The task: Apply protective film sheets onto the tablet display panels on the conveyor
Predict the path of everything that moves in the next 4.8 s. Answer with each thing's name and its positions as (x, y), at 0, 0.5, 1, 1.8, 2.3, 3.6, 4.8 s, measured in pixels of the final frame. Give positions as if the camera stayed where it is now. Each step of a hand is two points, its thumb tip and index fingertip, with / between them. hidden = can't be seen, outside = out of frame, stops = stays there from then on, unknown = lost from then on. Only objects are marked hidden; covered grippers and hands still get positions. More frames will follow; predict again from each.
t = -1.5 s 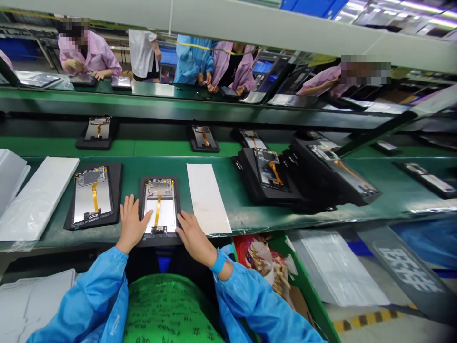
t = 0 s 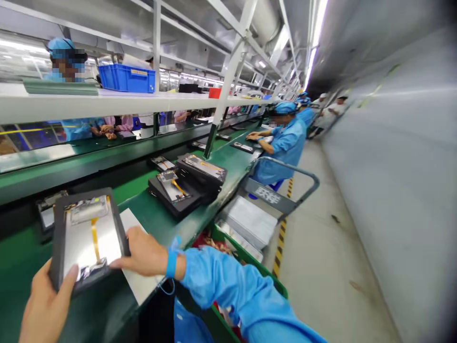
tablet panel on black foam tray: (89, 238) (69, 318) stops
small strip of tape: hidden hidden hidden (136, 251) (62, 301) (62, 299) hidden
left hand: (74, 264)/(62, 256) outside (136, 296)/(141, 275) (139, 295)/(141, 275) outside/(58, 321) (49, 333)/(65, 302) outside
right hand: (112, 267)/(126, 239) (129, 296)/(128, 285) (139, 256)/(137, 252) (136, 247)/(136, 248) (68, 291)/(67, 295) (69, 290)/(67, 293) (70, 271)/(74, 268)

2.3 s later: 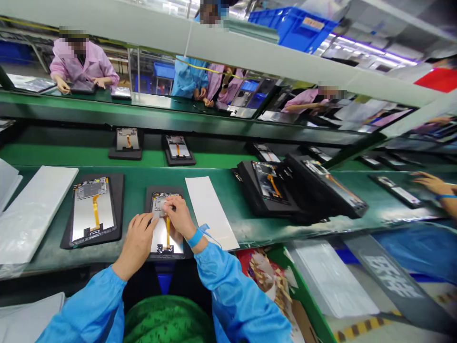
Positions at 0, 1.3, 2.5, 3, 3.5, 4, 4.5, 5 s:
flat silver battery with black edge: hidden hidden hidden hidden (18, 234) (178, 249) (199, 264) (216, 258)
tan adhesive backing strips: hidden hidden hidden hidden (43, 218) (192, 240) (231, 243) (207, 278)
left hand: (148, 230)/(158, 220) (154, 223)/(163, 213) (133, 226)/(144, 214) outside outside (174, 232)/(175, 228) (202, 246)/(200, 230) (210, 240)/(210, 229)
right hand: (165, 207)/(164, 209) (164, 207)/(163, 208) (170, 196)/(170, 196) unknown

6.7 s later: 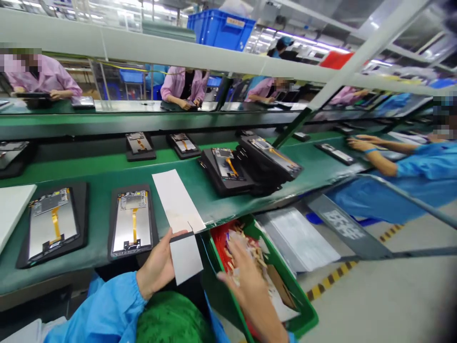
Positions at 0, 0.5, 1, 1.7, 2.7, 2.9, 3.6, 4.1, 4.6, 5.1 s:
tablet panel on black foam tray: (132, 222) (132, 222) (132, 222) (132, 222) (132, 222) (132, 222) (132, 222) (131, 218) (135, 184) (136, 148)
flat silver battery with black edge: (186, 258) (121, 249) (100, 236) (130, 223) (131, 224) (131, 224) (131, 224) (131, 225) (136, 190) (135, 168)
left hand: (174, 228)/(190, 232) (118, 248)/(107, 226) (99, 230)/(96, 221) (127, 218)/(122, 209) (123, 219)/(124, 210) (123, 219)/(123, 210) (124, 220)/(124, 208) (121, 220)/(111, 209) (123, 183)/(110, 176) (139, 141)/(134, 138)
right hand: (226, 265)/(229, 242) (127, 267)/(125, 240) (135, 208)/(133, 211) (145, 239)/(139, 226) (148, 236)/(145, 215) (147, 235)/(143, 216) (147, 235)/(140, 223) (152, 234)/(147, 221) (180, 204)/(175, 188) (185, 150)/(189, 147)

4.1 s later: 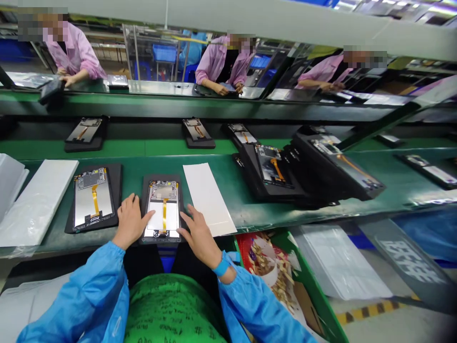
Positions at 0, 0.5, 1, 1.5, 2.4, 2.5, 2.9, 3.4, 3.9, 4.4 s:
tablet panel on black foam tray: (162, 209) (172, 175) (173, 133) stops
tablet panel on black foam tray: (196, 131) (196, 131) (196, 131) (205, 134) (158, 209) stops
flat silver battery with black edge: (162, 216) (172, 182) (173, 157) (174, 136) stops
small strip of tape: hidden hidden hidden hidden hidden hidden hidden (206, 211) (207, 198) (152, 194)
left hand: (152, 208)/(142, 195) (158, 172)/(144, 163) (174, 128)/(168, 124) (201, 138)/(191, 131) (178, 230)/(183, 214) (195, 236)/(206, 223) (198, 239)/(209, 226) (198, 240)/(210, 226) (202, 241)/(211, 227) (142, 214)/(152, 205)
right hand: (181, 228)/(177, 215) (215, 205)/(211, 187) (222, 143)/(226, 139) unknown

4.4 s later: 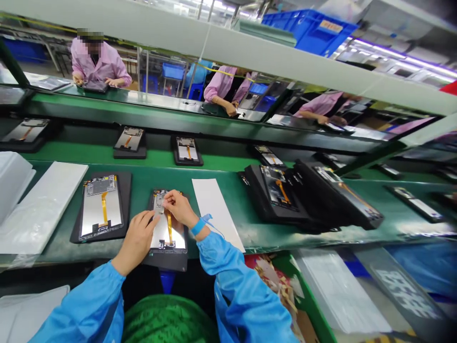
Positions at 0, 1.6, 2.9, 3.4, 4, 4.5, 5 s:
flat silver battery with black edge: hidden hidden hidden (67, 209) (206, 259) (217, 262) (224, 258)
tan adhesive backing strips: hidden hidden hidden (88, 201) (223, 255) (258, 257) (220, 275)
left hand: (150, 228)/(160, 218) (158, 218)/(165, 208) unknown

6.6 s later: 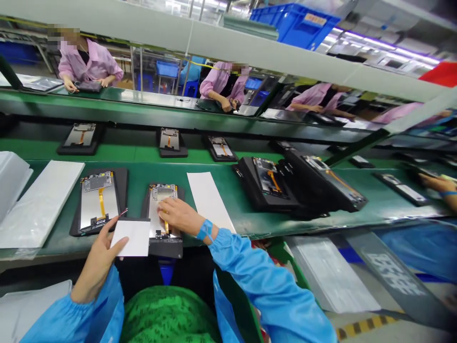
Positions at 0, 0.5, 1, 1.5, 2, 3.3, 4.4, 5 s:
tablet panel on black foam tray: (164, 212) (164, 212) (164, 212) (164, 212) (164, 212) (164, 212) (164, 140) (166, 142)
tablet panel on black foam tray: (169, 139) (169, 139) (169, 139) (169, 139) (169, 139) (169, 139) (169, 139) (224, 131)
flat silver battery with black edge: (131, 237) (162, 216) (163, 219) (163, 219) (163, 219) (162, 219) (164, 143) (166, 145)
left hand: (131, 237)/(119, 217) (159, 213)/(152, 199) (158, 217)/(155, 202) (155, 216)/(156, 203) (153, 216)/(153, 203) (151, 217)/(152, 206) (164, 139)/(152, 134) unknown
right hand: (165, 214)/(161, 214) (181, 204)/(177, 200) (178, 229)/(174, 216) (178, 231)/(174, 211) (178, 231)/(174, 210) (178, 231)/(171, 219) (235, 169)/(234, 161) (215, 157)/(219, 154)

